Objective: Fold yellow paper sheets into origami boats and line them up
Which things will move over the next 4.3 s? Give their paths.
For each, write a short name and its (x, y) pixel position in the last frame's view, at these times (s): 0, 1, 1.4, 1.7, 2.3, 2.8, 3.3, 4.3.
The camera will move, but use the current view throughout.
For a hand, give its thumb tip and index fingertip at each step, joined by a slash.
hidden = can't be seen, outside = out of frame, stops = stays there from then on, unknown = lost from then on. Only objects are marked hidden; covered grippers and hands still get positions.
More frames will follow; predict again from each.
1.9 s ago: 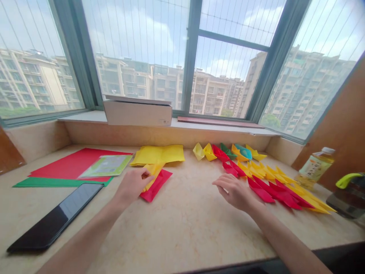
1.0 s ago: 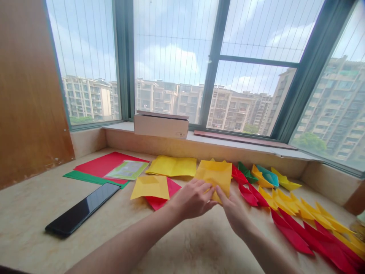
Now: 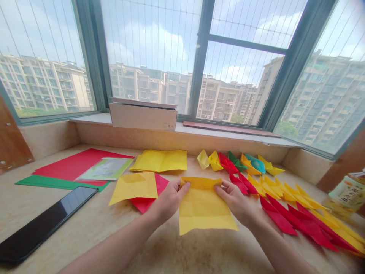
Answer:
yellow origami paper sheet: (204, 204) (202, 188) (202, 182) (204, 175) (204, 172) (205, 172) (211, 177) (216, 179)
left hand: (193, 184)/(197, 186) (191, 185)/(190, 175) (193, 189)/(194, 181) (193, 187)/(197, 194) (196, 186)/(184, 167) (200, 188)/(201, 185) (204, 192)/(204, 191) (207, 196)/(207, 205)
right hand: (216, 186)/(208, 184) (217, 187)/(213, 182) (218, 190)/(215, 188) (220, 186)/(220, 193) (221, 185)/(221, 177) (222, 189)/(218, 170) (224, 181)/(220, 175) (223, 183)/(218, 176)

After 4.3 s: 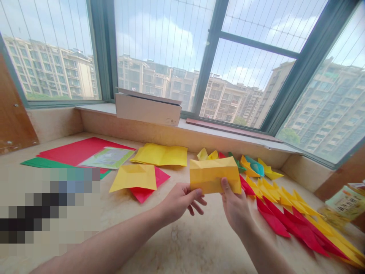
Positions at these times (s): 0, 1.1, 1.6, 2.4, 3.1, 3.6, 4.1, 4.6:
yellow origami paper sheet: (214, 176) (207, 193) (206, 190) (203, 188) (202, 195) (208, 196) (200, 203) (203, 208)
left hand: (205, 192)/(204, 200) (196, 182)/(200, 183) (190, 177)/(193, 172) (196, 181)/(193, 172) (200, 188)/(194, 186) (200, 198)/(194, 199) (203, 210)/(205, 205) (211, 208)/(205, 213)
right hand: (222, 181)/(217, 173) (220, 185)/(213, 181) (221, 195)/(214, 188) (213, 194)/(211, 176) (210, 199)/(202, 189) (220, 185)/(219, 174) (206, 196)/(205, 189) (205, 197)/(197, 191)

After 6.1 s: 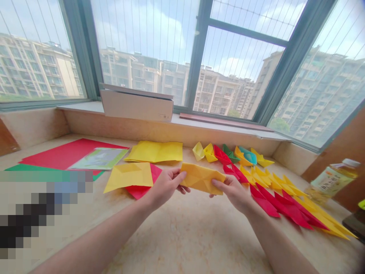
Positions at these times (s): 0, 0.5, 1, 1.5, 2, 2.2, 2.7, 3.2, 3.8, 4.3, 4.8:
yellow origami paper sheet: (202, 179) (201, 180) (202, 178) (204, 178) (202, 182) (201, 182) (200, 185) (206, 186) (207, 188) (208, 192) (211, 193)
left hand: (189, 173)/(192, 174) (188, 171)/(191, 175) (189, 171)/(190, 173) (190, 172)/(189, 171) (185, 174)/(188, 177) (193, 182)/(187, 177) (200, 196)/(198, 197) (208, 200)/(206, 201) (213, 203)/(209, 205) (212, 206)/(209, 212) (215, 209)/(209, 212)
right hand: (212, 181)/(207, 184) (212, 182)/(207, 189) (215, 179)/(210, 186) (220, 177)/(212, 174) (223, 184)/(214, 183) (222, 183)/(213, 181) (211, 178)/(214, 162) (212, 175)/(204, 179) (212, 177)/(201, 183) (221, 172)/(209, 176) (226, 168)/(214, 171)

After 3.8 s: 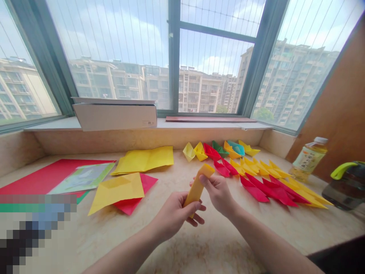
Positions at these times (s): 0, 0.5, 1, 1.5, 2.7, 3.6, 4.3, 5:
yellow origami paper sheet: (197, 190) (198, 193) (201, 193) (199, 188) (178, 186) (176, 187) (176, 193) (178, 203)
left hand: (204, 203)/(201, 205) (203, 206)/(202, 212) (206, 209)/(202, 213) (203, 201)/(200, 210) (185, 180)/(185, 179) (181, 183)/(184, 172) (178, 181)/(180, 178) (175, 181)/(182, 185)
right hand: (200, 178)/(191, 185) (207, 171)/(197, 177) (212, 166)/(203, 170) (201, 174)/(194, 179) (179, 169)/(179, 181) (178, 180)/(175, 177) (179, 180)/(180, 175) (182, 187)/(177, 183)

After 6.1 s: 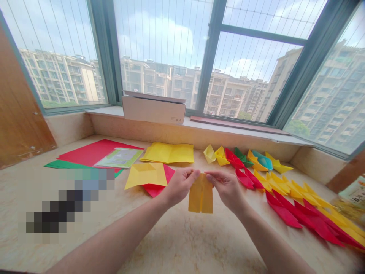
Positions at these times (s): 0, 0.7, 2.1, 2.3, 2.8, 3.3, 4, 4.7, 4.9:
yellow origami paper sheet: (201, 193) (209, 197) (207, 184) (206, 185) (203, 179) (207, 177) (202, 180) (203, 186) (208, 179)
left hand: (202, 171)/(200, 183) (211, 191)/(205, 205) (208, 178)/(210, 187) (205, 175)/(209, 183) (199, 168)/(203, 175) (205, 174)/(205, 177) (200, 172)/(200, 176) (202, 179)/(201, 183) (208, 183)/(205, 188)
right hand: (206, 176)/(204, 175) (206, 181)/(205, 185) (208, 181)/(202, 176) (209, 184)/(201, 176) (211, 178)/(206, 162) (211, 172)/(211, 160) (206, 175)/(203, 166) (203, 178)/(201, 169) (209, 172)/(208, 162)

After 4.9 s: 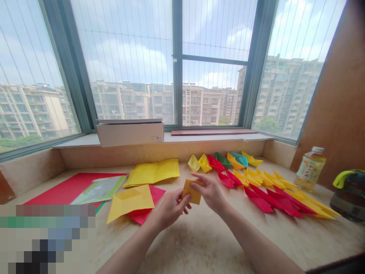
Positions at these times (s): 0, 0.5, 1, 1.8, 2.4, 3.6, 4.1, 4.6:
yellow origami paper sheet: (192, 191) (189, 181) (194, 186) (190, 192) (191, 194) (189, 193) stops
left hand: (192, 195)/(192, 200) (187, 184)/(191, 193) (189, 193)/(188, 210) (187, 188)/(185, 207) (186, 189)/(188, 192) (182, 188)/(184, 189) (192, 197)/(194, 199) (198, 200)/(197, 207)
right hand: (191, 184)/(191, 175) (190, 186)/(188, 186) (195, 187)/(190, 189) (188, 191)/(189, 198) (190, 193)/(192, 194) (194, 191)/(191, 188) (194, 185)/(193, 179) (192, 188)/(189, 190)

